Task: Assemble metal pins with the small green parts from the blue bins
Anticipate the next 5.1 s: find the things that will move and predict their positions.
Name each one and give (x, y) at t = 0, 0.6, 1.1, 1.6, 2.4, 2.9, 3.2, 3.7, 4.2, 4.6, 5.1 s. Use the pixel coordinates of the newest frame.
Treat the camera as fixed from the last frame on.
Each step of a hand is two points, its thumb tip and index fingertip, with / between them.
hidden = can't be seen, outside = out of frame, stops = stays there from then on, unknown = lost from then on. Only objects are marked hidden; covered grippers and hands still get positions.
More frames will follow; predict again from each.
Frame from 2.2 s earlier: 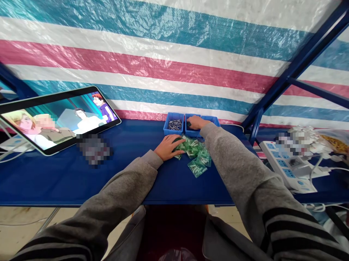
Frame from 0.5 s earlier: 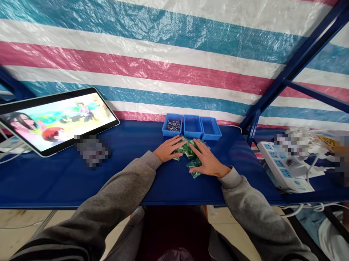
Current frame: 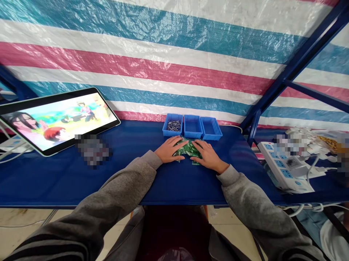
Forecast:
bunch of metal pins: (174, 126) (174, 126) (174, 126) (174, 126) (174, 126) (174, 126) (174, 126) (174, 126) (174, 126) (174, 126) (172, 119)
left hand: (184, 158)/(188, 141) (184, 158)/(187, 145) (184, 158)/(185, 146) (184, 158)/(186, 142) (186, 155)/(187, 145) (185, 157)/(187, 142) (184, 159)/(186, 142) (182, 161)/(185, 141) (184, 160)/(186, 141) (171, 135)/(174, 131) (167, 125)/(169, 125)
right hand: (190, 158)/(190, 141) (193, 157)/(191, 146) (193, 156)/(190, 147) (193, 163)/(195, 144) (191, 154)/(192, 146) (191, 158)/(193, 145) (192, 162)/(194, 144) (192, 165)/(199, 143) (192, 163)/(197, 142) (193, 161)/(198, 142) (197, 145)/(198, 131)

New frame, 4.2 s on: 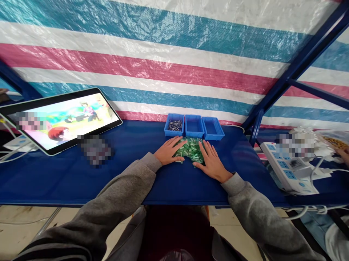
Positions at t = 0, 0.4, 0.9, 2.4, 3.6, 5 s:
blue plastic bin: (175, 125) (175, 125) (173, 119) (197, 133) stops
pile of small green bags: (190, 150) (197, 156) stops
bunch of metal pins: (175, 126) (175, 126) (173, 119) (194, 140) (198, 149) (198, 149)
left hand: (185, 160)/(187, 141) (173, 135)/(176, 131) (169, 125)/(170, 125) (199, 156)/(205, 143) (201, 158)/(205, 148) (201, 158)/(205, 149)
right hand: (193, 163)/(199, 142) (195, 161)/(199, 142) (198, 145)/(200, 131) (213, 142)/(207, 131) (211, 147)/(205, 136) (209, 148)/(203, 137)

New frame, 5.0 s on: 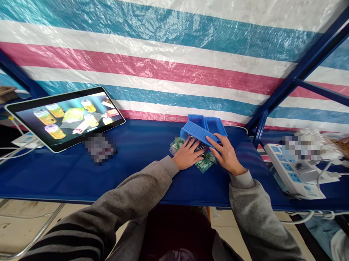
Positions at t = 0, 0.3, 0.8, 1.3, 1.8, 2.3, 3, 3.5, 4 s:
blue plastic bin: (200, 133) (200, 133) (201, 133) (201, 134) (203, 132) (208, 128) (192, 114) (179, 124) (180, 124)
left hand: (203, 159)/(208, 149) (203, 159)/(207, 149) (203, 159)/(208, 149) (203, 159)/(209, 149) (202, 160)/(208, 150) (203, 157)/(206, 148) (189, 136)/(193, 133) (170, 128)/(175, 130) (169, 134)/(178, 131)
right hand: (212, 149)/(205, 138) (212, 149)/(206, 138) (212, 149)/(206, 138) (213, 149)/(207, 138) (216, 147)/(211, 136) (220, 142)/(218, 131) (213, 128)/(207, 121) (224, 128)/(220, 126) (216, 135)/(216, 135)

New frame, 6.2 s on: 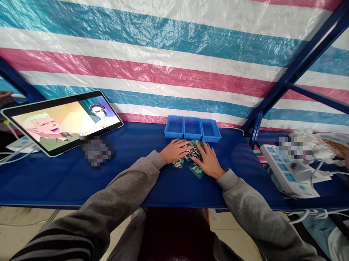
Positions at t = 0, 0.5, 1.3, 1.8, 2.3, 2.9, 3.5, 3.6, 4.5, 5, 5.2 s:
left hand: (188, 153)/(194, 147) (187, 148)/(191, 145) (186, 152)/(190, 144) (185, 152)/(188, 144) (189, 151)/(190, 143) (189, 155)/(190, 146) (188, 152)/(190, 146) (189, 151)/(189, 146) (187, 148)/(189, 145) (185, 147)/(188, 145) (184, 146)/(188, 145)
right hand: (192, 157)/(196, 143) (197, 151)/(196, 143) (193, 157)/(194, 145) (194, 155)/(195, 145) (192, 155)/(194, 145) (192, 159)/(194, 148) (194, 157)/(195, 144) (192, 159)/(194, 144) (192, 158)/(193, 145) (198, 154)/(193, 146) (199, 153)/(195, 146)

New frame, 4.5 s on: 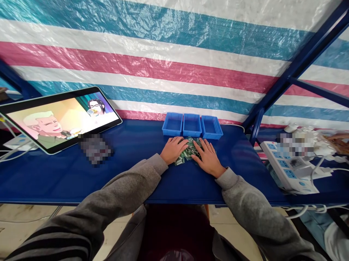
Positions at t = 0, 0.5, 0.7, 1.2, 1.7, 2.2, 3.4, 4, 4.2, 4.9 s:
left hand: (187, 146)/(189, 142) (184, 144)/(188, 142) (184, 144)/(187, 142) (186, 146)/(188, 141) (184, 158)/(188, 144) (187, 157)/(188, 143) (188, 154)/(189, 143) (188, 151)/(190, 142) stops
right hand: (192, 155)/(193, 142) (197, 151)/(193, 144) (199, 150)/(194, 144) (191, 158)/(193, 142) (194, 159)/(196, 143) (192, 160)/(197, 142) (192, 159)/(195, 143) stops

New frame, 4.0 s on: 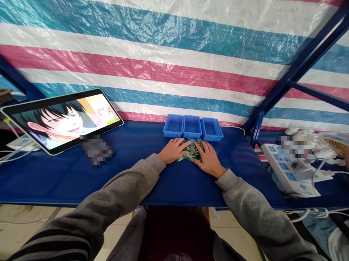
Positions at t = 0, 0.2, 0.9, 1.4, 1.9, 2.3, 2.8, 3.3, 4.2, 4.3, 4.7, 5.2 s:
left hand: (188, 152)/(190, 143) (188, 152)/(191, 143) (187, 150)/(192, 143) (186, 151)/(191, 143) (186, 151)/(191, 143) (186, 150)/(191, 143) (182, 143)/(184, 136) (176, 136)/(179, 131) (184, 132)/(187, 132) (184, 133)/(187, 134) (186, 135)/(188, 128) (187, 135)/(187, 137)
right hand: (192, 158)/(194, 142) (192, 158)/(194, 142) (192, 158)/(193, 142) (192, 157)/(193, 142) (192, 158)/(196, 141) (191, 157)/(194, 141) (199, 151)/(201, 137) (201, 144)/(204, 134) (191, 143)/(191, 143) (191, 142)/(190, 144) (199, 132)/(196, 134) (194, 136)/(194, 134)

